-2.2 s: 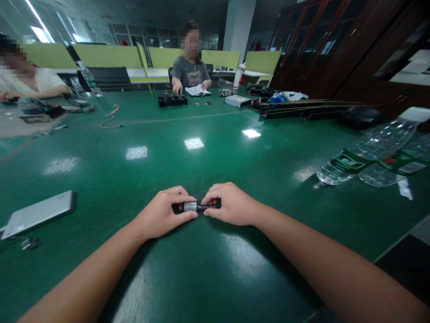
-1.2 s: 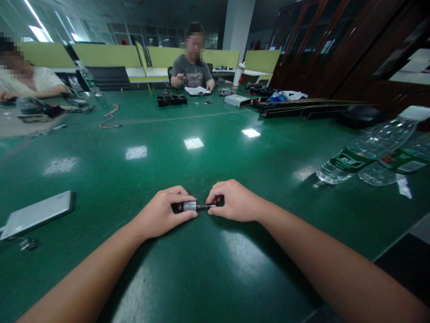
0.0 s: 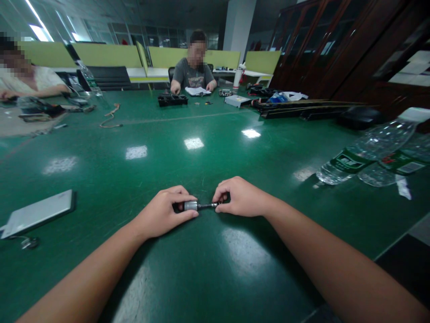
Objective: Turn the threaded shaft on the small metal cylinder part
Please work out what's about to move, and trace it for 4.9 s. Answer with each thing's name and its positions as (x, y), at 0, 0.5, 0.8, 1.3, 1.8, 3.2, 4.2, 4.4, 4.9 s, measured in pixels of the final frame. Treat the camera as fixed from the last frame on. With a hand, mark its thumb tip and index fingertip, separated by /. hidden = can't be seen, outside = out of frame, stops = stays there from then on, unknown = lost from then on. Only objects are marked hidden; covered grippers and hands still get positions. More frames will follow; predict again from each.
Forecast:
black end piece with red markings: (224, 199) (228, 198) (217, 201) (212, 201) (213, 203) (221, 202) (227, 200) (229, 199) (212, 203)
right hand: (218, 210)/(214, 207) (224, 208)/(220, 205) (211, 210)/(205, 204) (204, 209)/(198, 204) (204, 211)/(198, 206) (213, 211)/(209, 208) (224, 210)/(218, 208) (225, 210)/(220, 207) (206, 212)/(200, 206)

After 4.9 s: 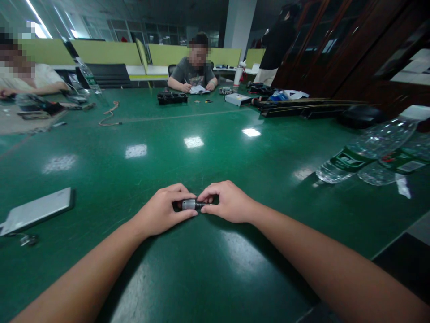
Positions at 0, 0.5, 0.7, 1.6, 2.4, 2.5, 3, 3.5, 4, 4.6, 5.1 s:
black end piece with red markings: (211, 201) (210, 201) (210, 202) (212, 204) (213, 206) (213, 206) (216, 205) (219, 202) (219, 199) (220, 199) (206, 202)
right hand: (205, 209)/(198, 204) (201, 209)/(195, 204) (200, 209)/(194, 205) (204, 213)/(198, 209) (205, 215)/(199, 211) (206, 216)/(199, 211) (210, 216)/(204, 212) (209, 213)/(206, 210) (213, 209)/(209, 206) (210, 212)/(205, 205) (196, 212)/(191, 206)

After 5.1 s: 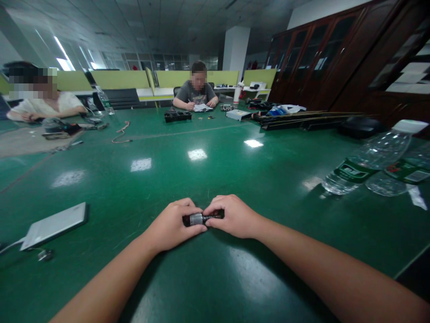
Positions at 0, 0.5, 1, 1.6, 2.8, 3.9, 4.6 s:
black end piece with red markings: (216, 214) (218, 215) (219, 215) (222, 215) (234, 207) (219, 216) (219, 217)
right hand: (207, 224)/(202, 218) (210, 225)/(205, 220) (211, 225)/(206, 221) (214, 224)/(208, 221) (230, 217)/(225, 214) (211, 225)/(204, 219) (212, 225)/(206, 221)

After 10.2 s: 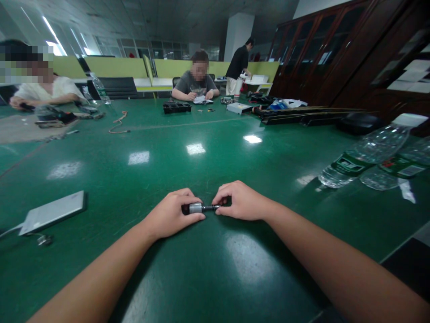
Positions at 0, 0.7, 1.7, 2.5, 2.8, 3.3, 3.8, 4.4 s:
black end piece with red markings: (224, 203) (226, 202) (229, 200) (215, 204) (212, 203) (213, 202) (216, 201) (219, 200)
right hand: (218, 212)/(213, 210) (220, 210)/(214, 208) (223, 211)/(218, 207) (206, 212)/(202, 208) (204, 210)/(200, 207) (204, 210)/(199, 205) (207, 209)/(203, 205) (210, 209)/(206, 205)

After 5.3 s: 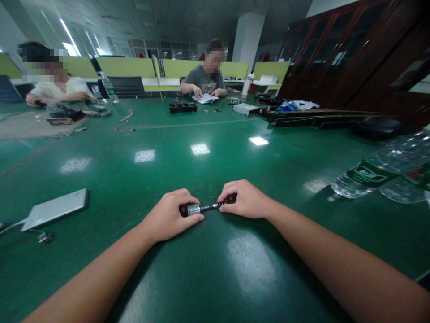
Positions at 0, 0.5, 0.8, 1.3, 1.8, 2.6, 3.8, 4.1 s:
small metal cylinder with shaft: (193, 209) (195, 209) (194, 207) (193, 208) (194, 207) (193, 206) (186, 204) (186, 203)
black end piece with red markings: (228, 200) (221, 204) (215, 204) (215, 204) (215, 204) (215, 202) stops
left hand: (203, 218)/(202, 210) (202, 219)/(203, 207) (202, 216)/(204, 205) (199, 217)/(203, 205) (201, 213)/(204, 207) (199, 212)/(203, 203) (193, 209)/(197, 199) (192, 208)/(196, 198)
right hand: (221, 210)/(218, 206) (210, 213)/(205, 207) (205, 212)/(200, 206) (206, 214)/(200, 206) (205, 212)/(199, 205) (204, 209)/(201, 205) (206, 206)/(203, 202) (207, 205)/(204, 202)

